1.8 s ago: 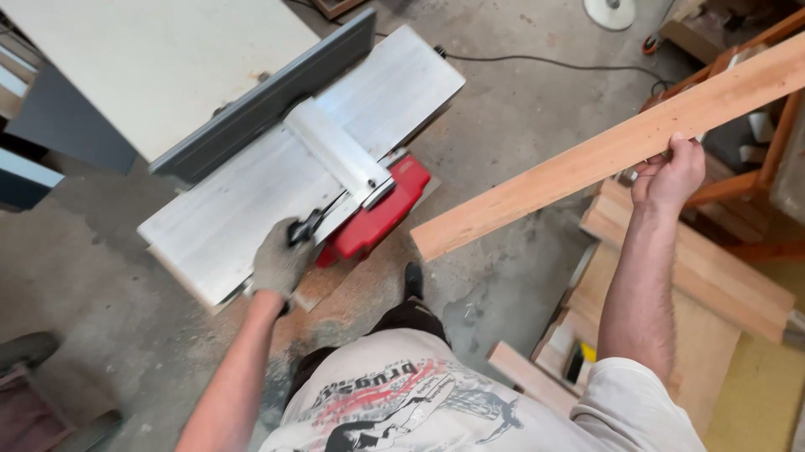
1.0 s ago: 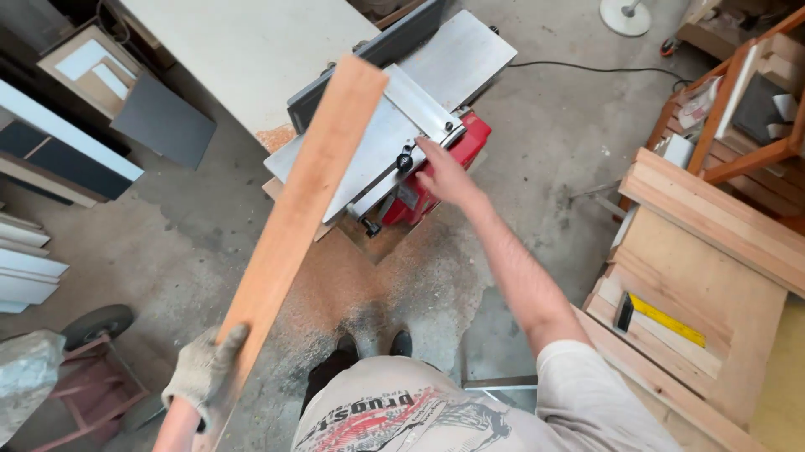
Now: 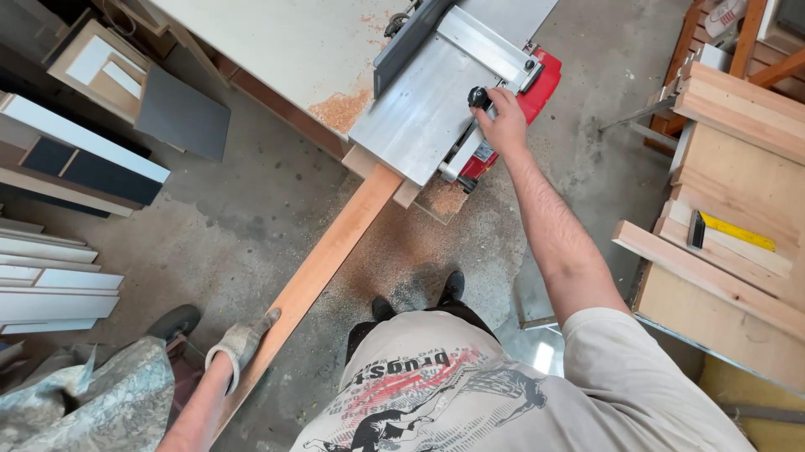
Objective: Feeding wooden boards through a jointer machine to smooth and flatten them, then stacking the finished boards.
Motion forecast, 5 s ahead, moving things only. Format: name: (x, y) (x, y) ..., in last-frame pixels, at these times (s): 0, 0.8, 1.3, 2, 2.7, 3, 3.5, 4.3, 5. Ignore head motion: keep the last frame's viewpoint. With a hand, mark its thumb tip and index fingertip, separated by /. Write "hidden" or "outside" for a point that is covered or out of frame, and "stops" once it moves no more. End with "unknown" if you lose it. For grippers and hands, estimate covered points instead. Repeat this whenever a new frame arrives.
reddish wooden board: (302, 295) (333, 237) (353, 209) (360, 200) (360, 201) (350, 207) (351, 205) (353, 197) (359, 190)
left hand: (281, 315)/(270, 329) (343, 234)/(318, 252) (360, 208)/(335, 224) (383, 180)/(352, 199) (377, 184)/(352, 196) (357, 220)/(337, 226) (342, 237)/(332, 243) (367, 199)/(355, 207) (352, 195)/(353, 198)

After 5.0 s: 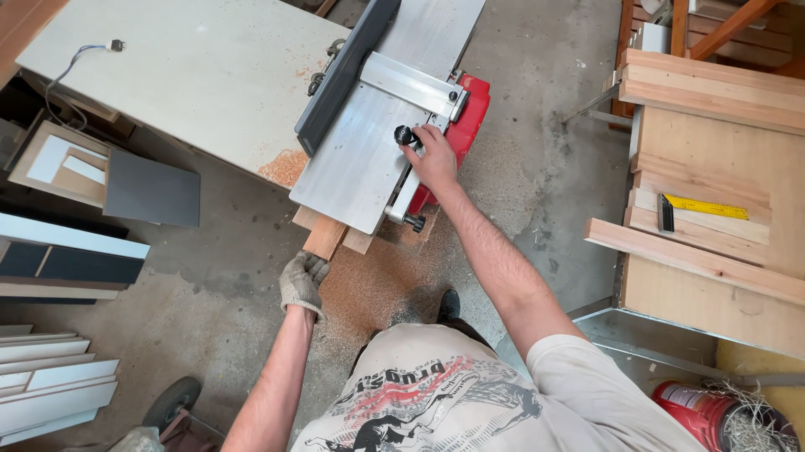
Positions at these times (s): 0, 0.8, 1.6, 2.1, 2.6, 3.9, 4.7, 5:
reddish wooden board: (326, 236) hidden outside outside outside outside outside outside
black crank handle: (405, 136) (409, 134) (405, 136) (412, 132) (420, 123) stops
left hand: (307, 252)/(310, 254) (372, 201)/(366, 196) (421, 131)/(400, 132) (431, 123)/(406, 126) (439, 117)/(415, 117) stops
right hand: (403, 147)/(413, 128) (411, 145)/(417, 129) (475, 91)/(472, 84) outside/(488, 12) outside outside outside outside

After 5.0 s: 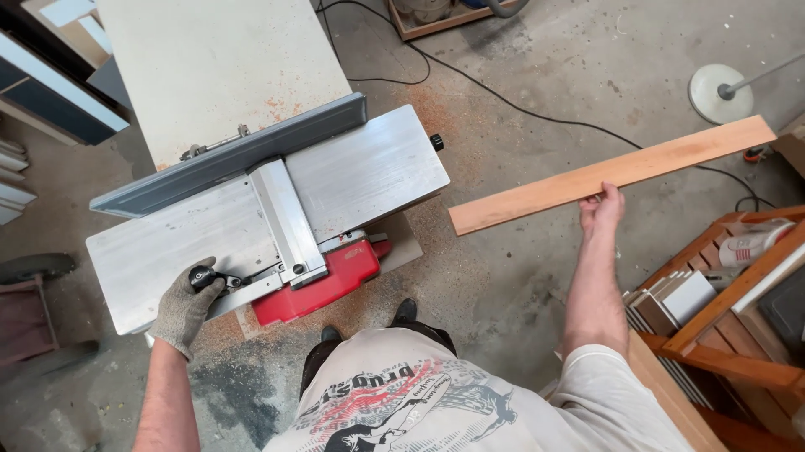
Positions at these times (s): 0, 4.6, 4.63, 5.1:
reddish wooden board: (613, 175) outside stops
black crank handle: (203, 277) (211, 291) (207, 293) (201, 281)
left hand: (229, 283)/(217, 261) (233, 285)/(228, 278) (230, 288)/(226, 279) (220, 280)/(221, 268)
right hand: (604, 181)/(609, 183) outside/(600, 429) outside/(580, 445) outside

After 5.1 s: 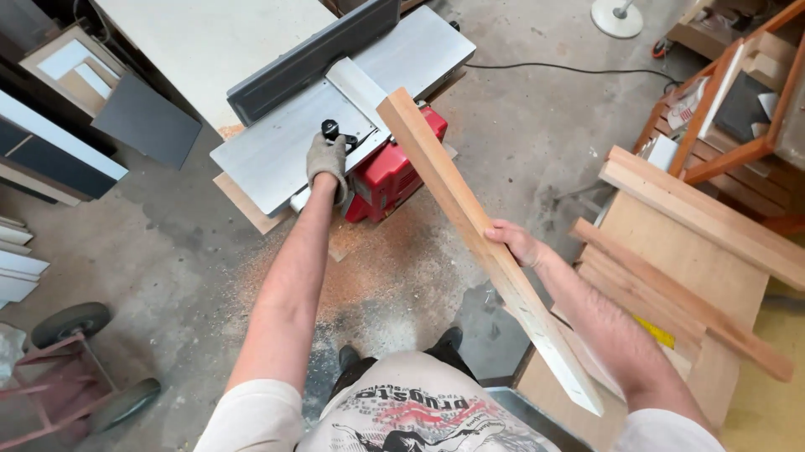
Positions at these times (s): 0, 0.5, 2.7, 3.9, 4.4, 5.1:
pale knotty wooden board: (493, 254) (412, 276) (125, 310) (132, 258) (170, 239) (186, 219)
black crank handle: (331, 129) (311, 131) (318, 113) (306, 119) stops
left hand: (339, 136)/(332, 137) (326, 239)/(316, 183) outside (98, 268)/(95, 288) (129, 262)/(119, 275) (168, 233)/(156, 244)
right hand: (483, 233)/(472, 229) (393, 258)/(391, 263) (326, 122)/(324, 99) (311, 129)/(307, 106) stops

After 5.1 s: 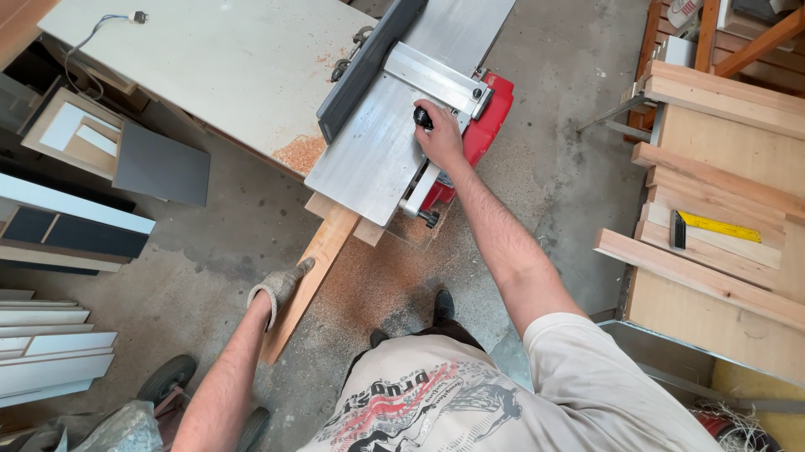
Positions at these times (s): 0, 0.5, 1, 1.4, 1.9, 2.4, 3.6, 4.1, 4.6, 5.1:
pale knotty wooden board: (326, 249) (329, 243) (321, 255) (327, 244) (342, 213) hidden outside stops
black crank handle: (423, 117) (421, 117) (423, 120) (423, 120) (423, 119) (422, 120) (467, 132) (459, 141) stops
left hand: (321, 267)/(298, 281) (326, 236)/(309, 252) (271, 293)/(276, 321) (292, 275)/(296, 282) (330, 209)/(334, 214) (440, 145)/(416, 135) (335, 222)/(329, 220) (340, 209)/(338, 215) (460, 158)/(439, 141) (473, 138)/(453, 124)
right hand: (419, 128)/(415, 103) (417, 129)/(414, 103) (422, 131)/(415, 107) (420, 131)/(415, 105) (420, 130)/(416, 105) (422, 130)/(419, 101) (465, 141)/(459, 128) (455, 151)/(451, 135) (468, 152)/(457, 126) (539, 5)/(538, 8)

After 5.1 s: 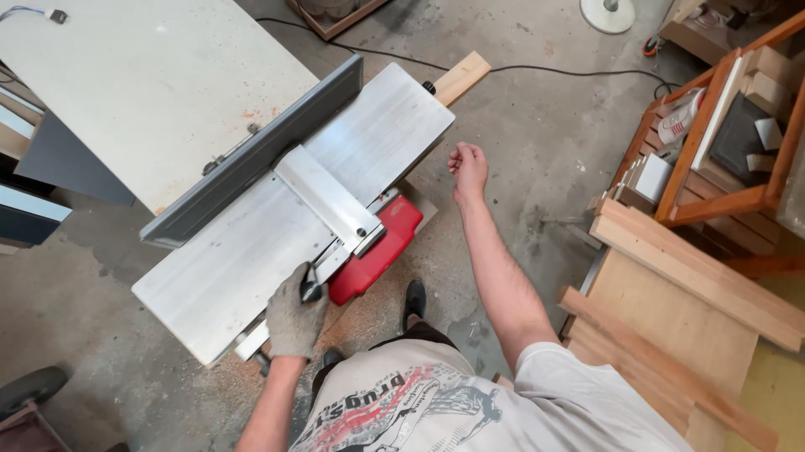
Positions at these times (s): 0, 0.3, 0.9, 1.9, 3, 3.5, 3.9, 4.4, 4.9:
pale knotty wooden board: (460, 78) (463, 83) (469, 74) (475, 74) (592, 175) (331, 298) outside outside outside
black crank handle: (311, 289) (314, 292) (309, 299) (312, 298) (317, 288) (314, 289) (312, 290) (285, 312) (286, 300)
left hand: (327, 291)/(310, 269) (332, 284)/(304, 267) (330, 290)/(297, 276) (331, 290)/(298, 276) (339, 290)/(310, 269) (271, 433)/(261, 402) outside outside outside
right hand: (460, 144)/(459, 146) (459, 100)/(447, 115) (440, 105)/(437, 108) (454, 95)/(448, 96) (615, 177)/(612, 176) (343, 333)/(341, 309) (324, 310)/(299, 280) (277, 333)/(278, 296) (269, 312)/(288, 282)

